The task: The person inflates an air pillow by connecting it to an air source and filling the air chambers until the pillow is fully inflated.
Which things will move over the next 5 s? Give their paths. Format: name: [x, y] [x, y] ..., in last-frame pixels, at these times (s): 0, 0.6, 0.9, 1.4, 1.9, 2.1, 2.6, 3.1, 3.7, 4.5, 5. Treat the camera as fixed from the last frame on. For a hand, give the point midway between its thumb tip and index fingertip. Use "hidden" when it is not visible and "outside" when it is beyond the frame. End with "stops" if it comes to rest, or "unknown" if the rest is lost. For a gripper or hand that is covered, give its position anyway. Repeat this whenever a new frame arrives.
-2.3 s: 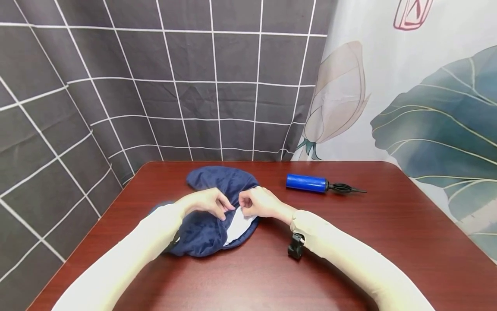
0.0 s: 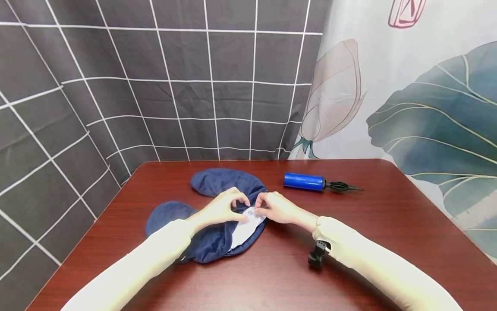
blue hand air pump with black nozzle: [314, 183] [314, 183] [314, 183] [314, 183] [314, 183] [314, 183] [314, 183] [314, 183] [313, 183] [307, 190] [307, 194]
right hand: [259, 211] [260, 212] [260, 211] [259, 212] [269, 201] [277, 192] [294, 180] [300, 180] [300, 182] [298, 192] [302, 199]

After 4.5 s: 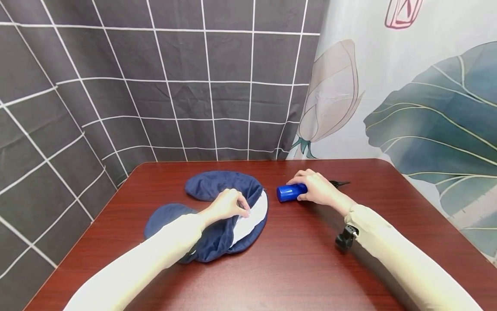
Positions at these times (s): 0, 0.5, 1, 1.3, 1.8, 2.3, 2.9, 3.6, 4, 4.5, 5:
blue hand air pump with black nozzle: [305, 190] [305, 194] [305, 200] [305, 200] [305, 200] [306, 200] [311, 201] [319, 199] [319, 199] [317, 197] [313, 198]
right hand: [296, 192] [300, 199] [303, 203] [305, 201] [304, 183] [308, 188] [307, 192] [312, 191] [310, 195] [309, 195] [302, 198]

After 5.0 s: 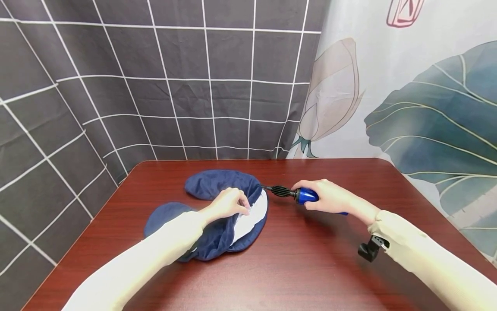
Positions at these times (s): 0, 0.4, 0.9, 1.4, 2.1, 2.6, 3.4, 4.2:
blue hand air pump with black nozzle: [313, 198] [308, 204] [308, 208] [308, 208] [304, 198] [302, 193] [303, 197] [306, 204]
right hand: [302, 197] [295, 206] [296, 211] [297, 210] [298, 203] [295, 201] [296, 202] [295, 208]

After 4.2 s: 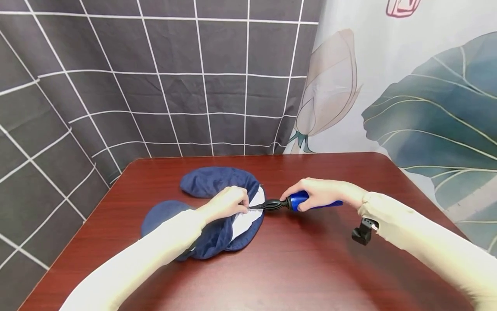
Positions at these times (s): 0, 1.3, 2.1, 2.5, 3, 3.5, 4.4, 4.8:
blue hand air pump with black nozzle: [304, 201] [296, 188] [298, 198] [293, 197] [288, 197] [293, 203] [321, 203] [322, 204]
left hand: [250, 212] [250, 211] [250, 210] [267, 206] [270, 203] [272, 205] stops
right hand: [293, 205] [289, 199] [289, 202] [285, 201] [281, 199] [290, 204] [323, 204] [322, 205]

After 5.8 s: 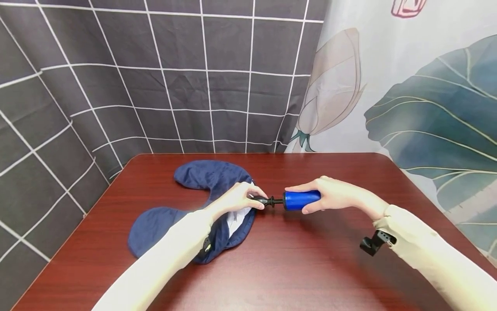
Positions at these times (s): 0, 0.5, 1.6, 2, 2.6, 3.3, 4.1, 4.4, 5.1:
blue hand air pump with black nozzle: [299, 200] [324, 200] [303, 204] [306, 205] [310, 206] [324, 205] [292, 207] [294, 207] [321, 208]
right hand: [298, 202] [326, 201] [304, 206] [306, 206] [312, 207] [326, 208] [289, 207] [292, 207] [323, 209]

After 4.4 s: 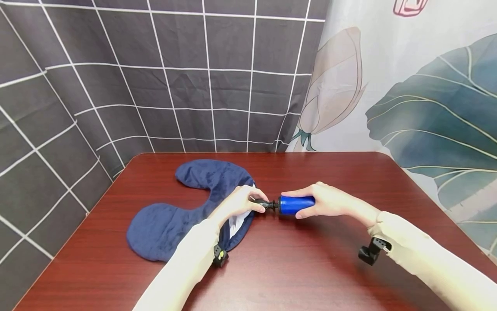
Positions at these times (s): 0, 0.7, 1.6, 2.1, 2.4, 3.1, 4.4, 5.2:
blue hand air pump with black nozzle: [295, 206] [322, 207] [295, 202] [322, 200] [304, 198] [303, 199] [292, 202] [311, 202]
right hand: [293, 206] [324, 208] [292, 202] [325, 201] [302, 198] [303, 200] [289, 201] [313, 202]

